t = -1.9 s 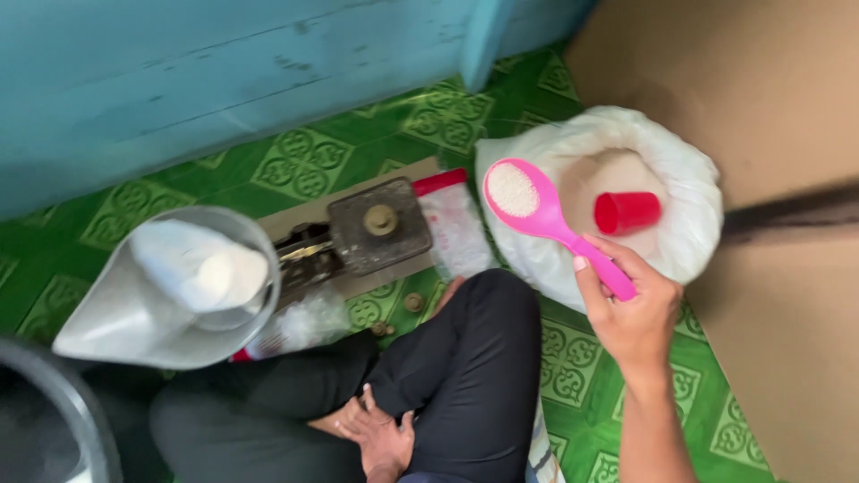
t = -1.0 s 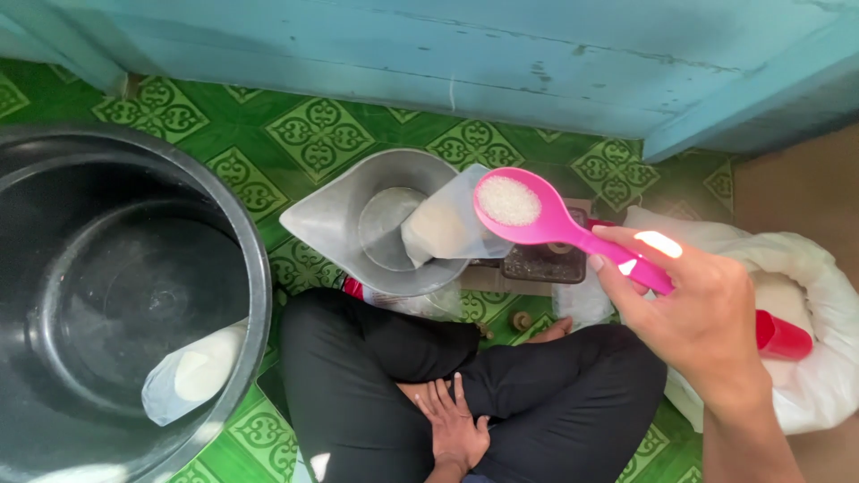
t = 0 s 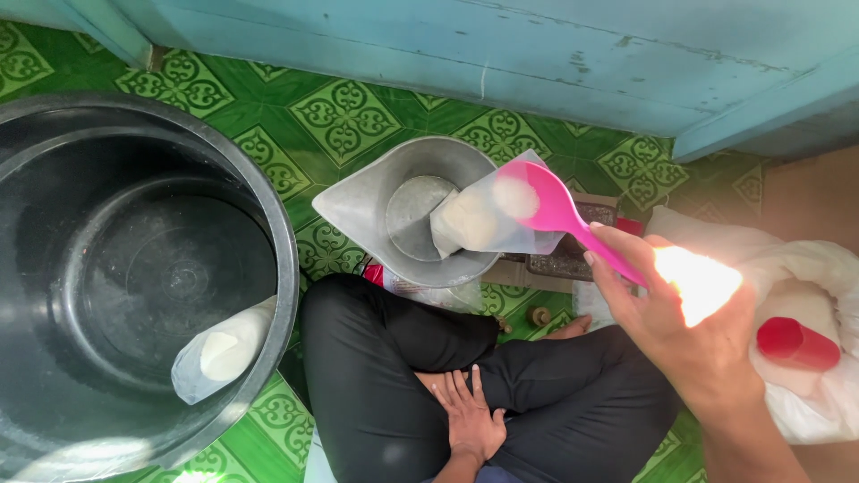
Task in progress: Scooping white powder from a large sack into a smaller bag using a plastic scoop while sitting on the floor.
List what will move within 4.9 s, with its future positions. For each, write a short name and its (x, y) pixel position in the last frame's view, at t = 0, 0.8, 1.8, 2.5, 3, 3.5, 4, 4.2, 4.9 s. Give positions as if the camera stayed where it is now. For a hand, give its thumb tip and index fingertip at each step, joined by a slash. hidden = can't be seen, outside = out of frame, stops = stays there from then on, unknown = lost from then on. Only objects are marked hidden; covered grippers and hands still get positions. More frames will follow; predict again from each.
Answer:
pink plastic scoop: (564, 219) (629, 223) outside (807, 338) (803, 339) (815, 345) (791, 346) (794, 346) (819, 344)
right hand: (617, 238)/(609, 222) (667, 273)/(684, 231) outside (796, 385)/(810, 358) (808, 365)/(802, 353) (813, 381)/(821, 370) (804, 383)/(796, 369) (806, 383)/(799, 370) (812, 378)/(830, 368)

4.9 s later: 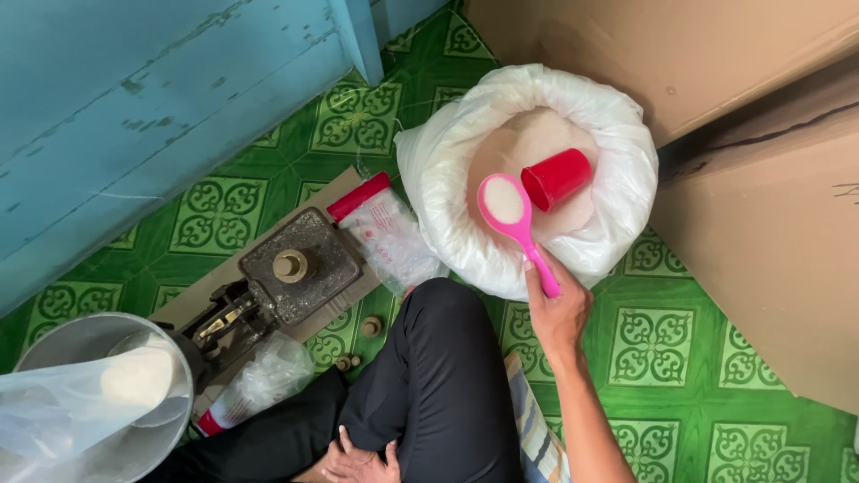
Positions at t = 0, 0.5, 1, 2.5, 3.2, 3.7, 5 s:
pink plastic scoop: (518, 229) (523, 230) (494, 240) outside outside outside outside
left hand: (393, 439)/(341, 430) (391, 438)/(340, 429) (392, 436)/(338, 428) (401, 440)/(336, 440) (387, 449)/(315, 454) stops
right hand: (531, 269)/(540, 245) (537, 267)/(546, 245) (524, 274)/(531, 248) outside outside/(8, 462) outside outside/(2, 461)

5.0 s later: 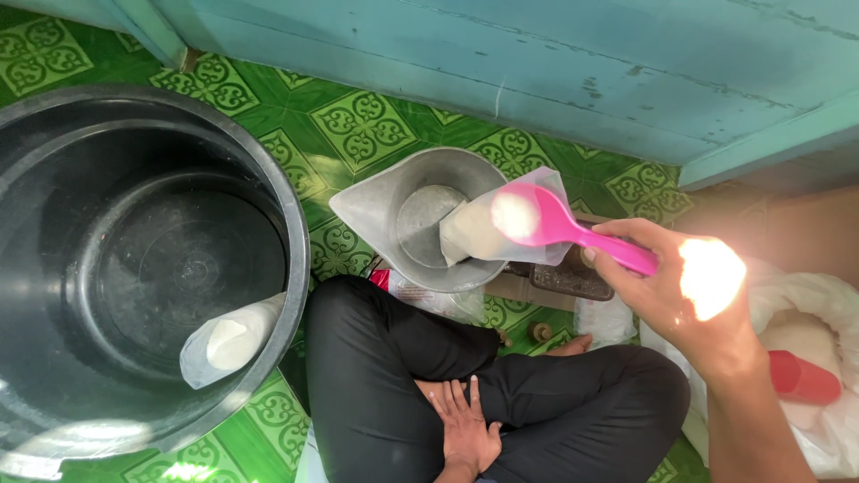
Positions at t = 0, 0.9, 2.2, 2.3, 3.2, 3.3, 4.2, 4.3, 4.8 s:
pink plastic scoop: (564, 229) (598, 227) (834, 376) (834, 382) (794, 380) (793, 379) (777, 378) (775, 378) (802, 383)
right hand: (600, 257)/(609, 231) (641, 249)/(640, 231) (831, 419)/(840, 402) (827, 425)/(842, 400) (795, 407)/(789, 396) (794, 405)/(789, 393) (780, 419)/(783, 405) (781, 419)/(781, 404) (792, 418)/(813, 409)

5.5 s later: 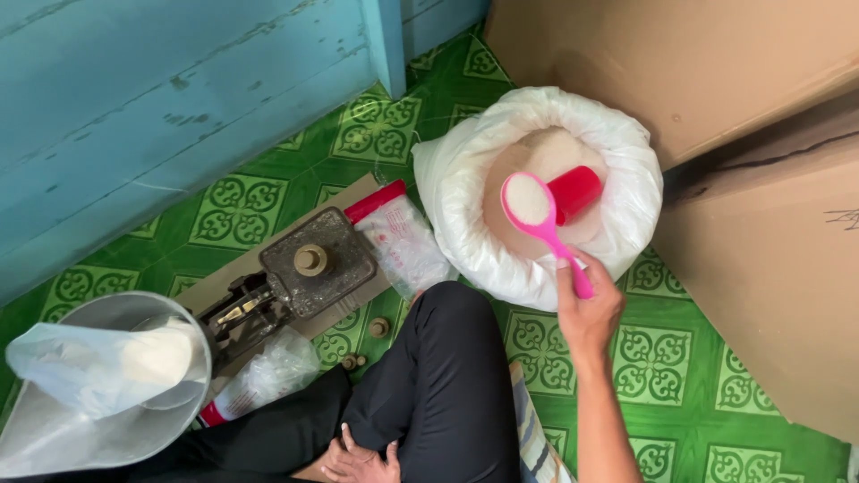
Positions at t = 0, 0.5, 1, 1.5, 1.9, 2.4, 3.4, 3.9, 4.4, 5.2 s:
pink plastic scoop: (545, 228) (429, 246) (118, 380) (60, 400) (51, 411) (49, 417) (47, 414) (51, 416) (49, 418) (71, 402)
left hand: (394, 440)/(343, 428) (402, 438)/(345, 426) (406, 435)/(344, 430) (400, 437)/(339, 435) (403, 438)/(337, 436) (398, 442)/(329, 442) (393, 441)/(328, 440) (393, 443)/(327, 442) (390, 445)/(324, 445) (394, 441)/(331, 438)
right hand: (562, 268)/(571, 247) (472, 284)/(479, 253) (170, 396)/(156, 359) (106, 416)/(83, 379) (80, 427)/(79, 390) (82, 431)/(68, 398) (83, 427)/(62, 404) (84, 424)/(64, 409) (85, 427)/(64, 413) (109, 420)/(90, 393)

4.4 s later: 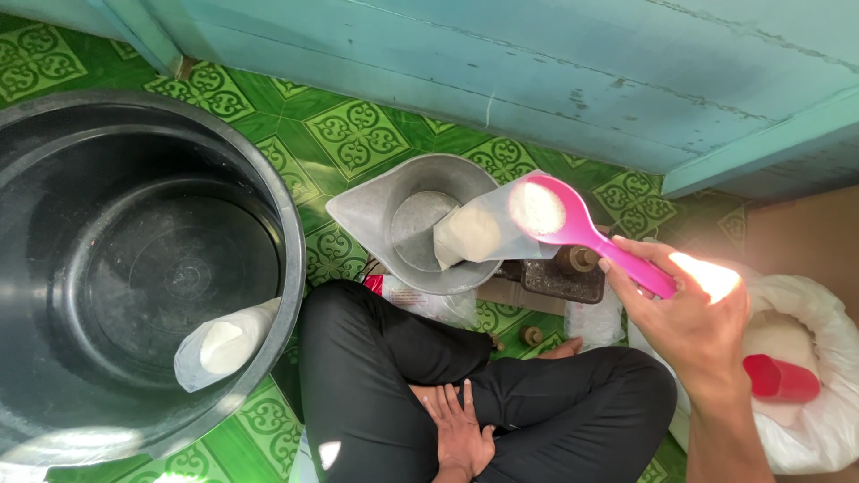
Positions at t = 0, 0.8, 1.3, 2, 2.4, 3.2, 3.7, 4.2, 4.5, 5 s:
pink plastic scoop: (580, 229) (590, 231) (586, 230) (573, 225) (563, 225) stops
right hand: (615, 258)/(626, 241) (621, 266)/(637, 242) (618, 262)/(631, 244) (605, 254)/(618, 237) (597, 256)/(611, 233) stops

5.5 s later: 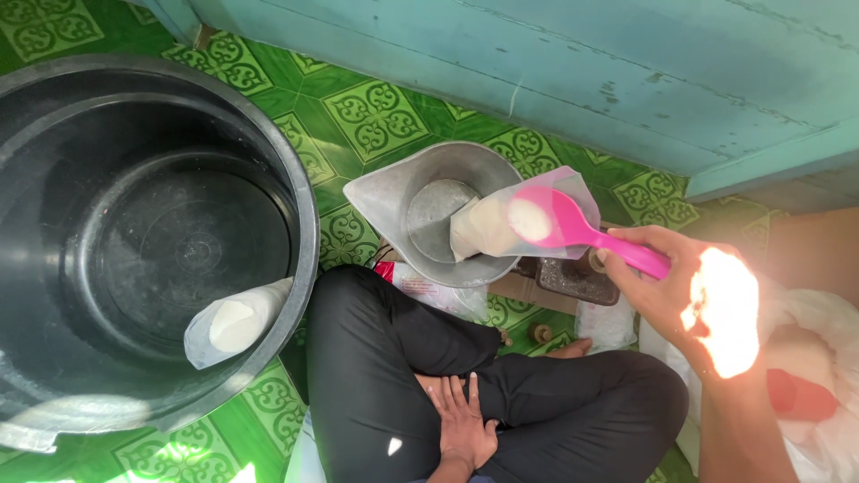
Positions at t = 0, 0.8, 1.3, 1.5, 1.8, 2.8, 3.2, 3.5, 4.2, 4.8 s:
pink plastic scoop: (580, 231) (567, 226) (564, 224) (569, 226) (588, 224) (640, 242) (692, 269) (787, 310) (818, 398) (785, 388)
left hand: (494, 420)/(467, 376) (493, 422)/(468, 376) (493, 421)/(467, 375) (493, 420)/(467, 375) (493, 420)/(467, 375) (491, 420)/(469, 374) (479, 419)/(462, 372) (473, 420)/(458, 372) (493, 423)/(465, 377) (490, 422)/(460, 376)
right hand: (614, 265)/(618, 236) (601, 249)/(610, 237) (598, 250)/(607, 229) (603, 251)/(611, 229) (622, 257)/(633, 229) (658, 286)/(673, 258) (708, 334)/(724, 302) (796, 367)/(796, 351) (812, 438)/(820, 418) (780, 430)/(785, 407)

